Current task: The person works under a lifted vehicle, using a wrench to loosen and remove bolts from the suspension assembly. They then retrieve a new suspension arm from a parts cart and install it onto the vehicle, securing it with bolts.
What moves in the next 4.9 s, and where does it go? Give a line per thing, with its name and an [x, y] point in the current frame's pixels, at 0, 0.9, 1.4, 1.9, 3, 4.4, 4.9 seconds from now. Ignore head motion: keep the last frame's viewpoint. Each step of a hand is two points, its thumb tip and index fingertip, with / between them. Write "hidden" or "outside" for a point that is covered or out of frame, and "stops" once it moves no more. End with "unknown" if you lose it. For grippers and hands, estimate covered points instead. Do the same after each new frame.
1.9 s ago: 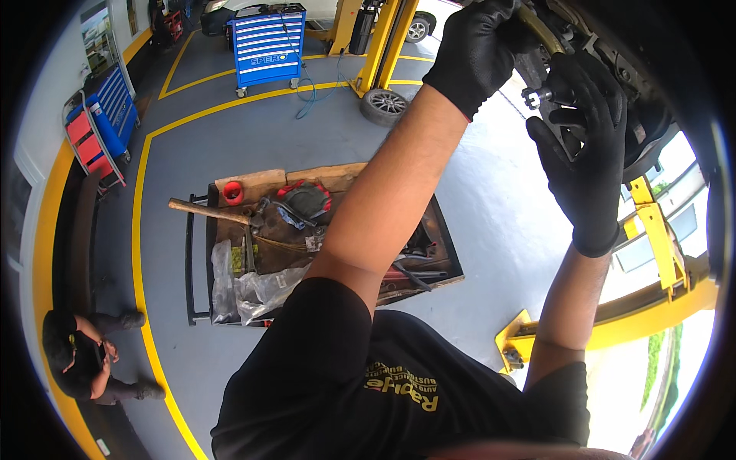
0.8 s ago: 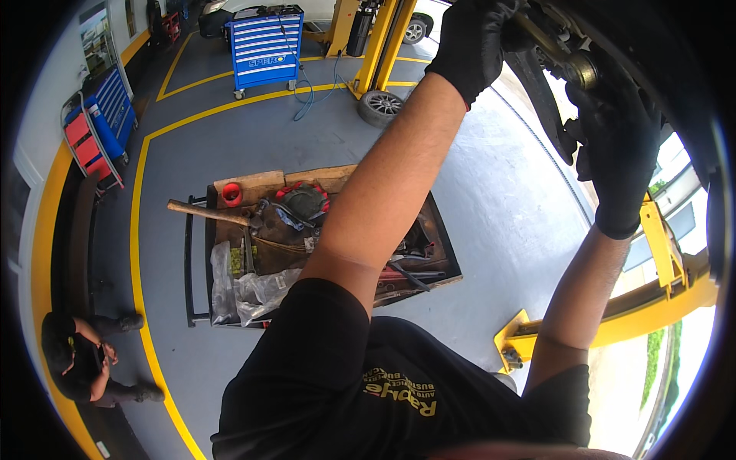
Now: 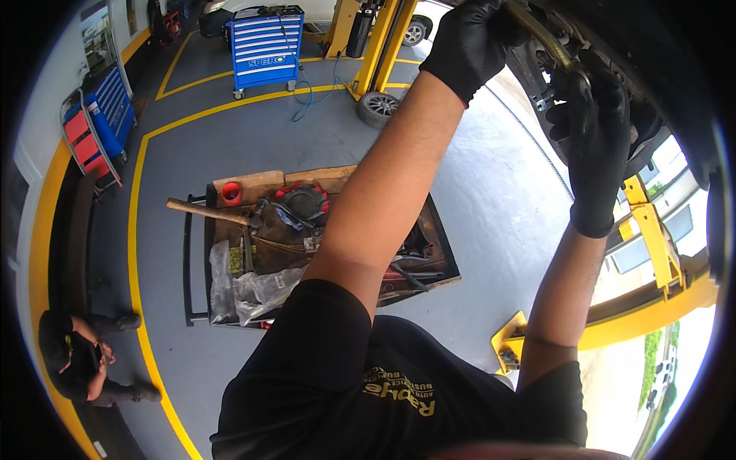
brass-colored tie rod end with ball joint: [562, 58] [553, 46] [554, 42] [570, 52] [573, 71] [594, 75] [588, 54]
left hand: outside outside outside/[518, 9] outside outside/[524, 15] outside [526, 6]/[529, 10]
right hand: [560, 88]/[580, 66] [545, 96]/[561, 67] [550, 85]/[556, 63] [580, 99]/[581, 76] [612, 121]/[619, 105] [626, 131]/[640, 120] [601, 127]/[618, 105]

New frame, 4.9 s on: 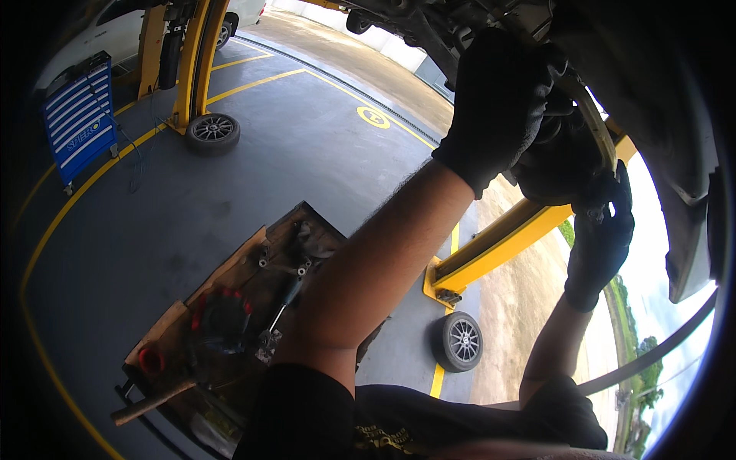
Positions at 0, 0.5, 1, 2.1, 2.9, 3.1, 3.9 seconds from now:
brass-colored tie rod end with ball joint: [604, 141] [593, 147] [588, 162] [583, 150] [602, 151] [608, 156] [590, 167]
left hand: [560, 74]/[548, 68] [568, 66]/[542, 70] [567, 98]/[562, 65] [565, 88]/[553, 72] [573, 108]/[570, 70] [570, 111]/[567, 67] [565, 84]/[545, 79]
right hand: [586, 188]/[602, 169] [620, 197]/[616, 175] [599, 193]/[608, 171] [579, 184]/[577, 169] [607, 189]/[608, 170] [598, 198]/[611, 172] [600, 197]/[601, 171]

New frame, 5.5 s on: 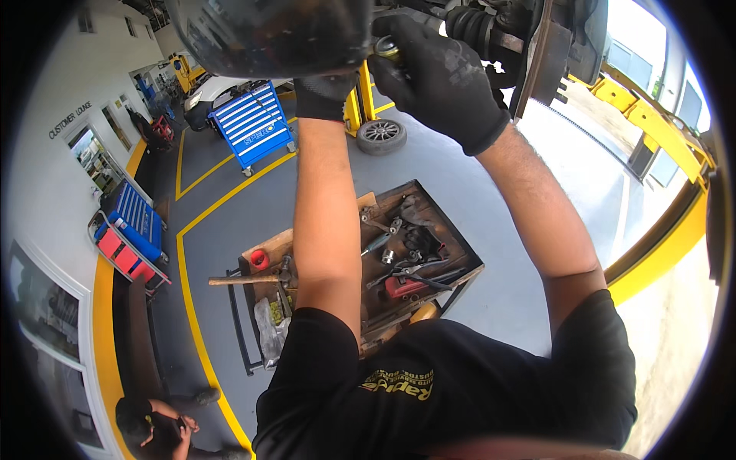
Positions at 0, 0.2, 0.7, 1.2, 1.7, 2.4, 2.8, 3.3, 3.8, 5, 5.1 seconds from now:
brass-colored tie rod end with ball joint: [384, 48] [356, 45] [363, 68] [368, 63] [374, 50] [383, 35] [382, 45] [383, 49] [379, 46] [385, 48] [387, 47]
left hand: [299, 26]/[322, 16] [300, 21]/[318, 10] [305, 73]/[329, 71] [343, 153]/[358, 154] [343, 155]/[356, 156] [423, 24]/[383, 10] [417, 31]/[381, 15] [416, 50]/[398, 28] [410, 21]/[389, 23] [395, 58]/[369, 26] [375, 51]/[370, 27]
right hand: [378, 71]/[384, 34] [362, 65]/[363, 49] [368, 33]/[371, 32] [387, 79]/[372, 36] [368, 65]/[350, 45] [447, 156]/[448, 125] [453, 220]/[455, 200] [473, 279]/[476, 268] [469, 277]/[469, 266] [456, 281]/[456, 271] [454, 280]/[453, 271]

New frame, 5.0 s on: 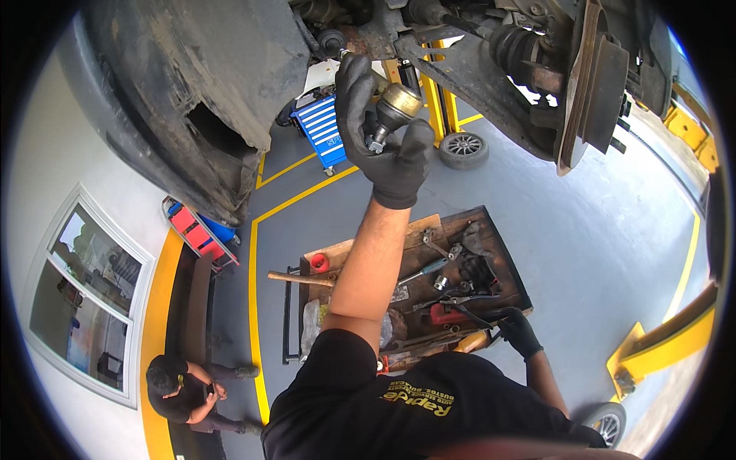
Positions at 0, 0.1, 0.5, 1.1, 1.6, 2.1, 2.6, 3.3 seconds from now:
brass-colored tie rod end with ball joint: [396, 101] [399, 99] [405, 103] [401, 86] [405, 88] [413, 100] [450, 71] [454, 71]
left hand: [407, 112]/[380, 75] [382, 107]/[385, 73] [408, 77]/[400, 64] [436, 98]/[418, 82] [433, 66]/[408, 63] [446, 138]/[364, 74] [399, 220]/[391, 200] [452, 296]/[458, 280]
right hand: [500, 322]/[502, 312] [498, 322]/[499, 312] [499, 335]/[502, 327] [503, 333]/[505, 324] [497, 333]/[500, 325] [476, 215]/[470, 178] [483, 74]/[450, 57] [459, 80]/[453, 77]

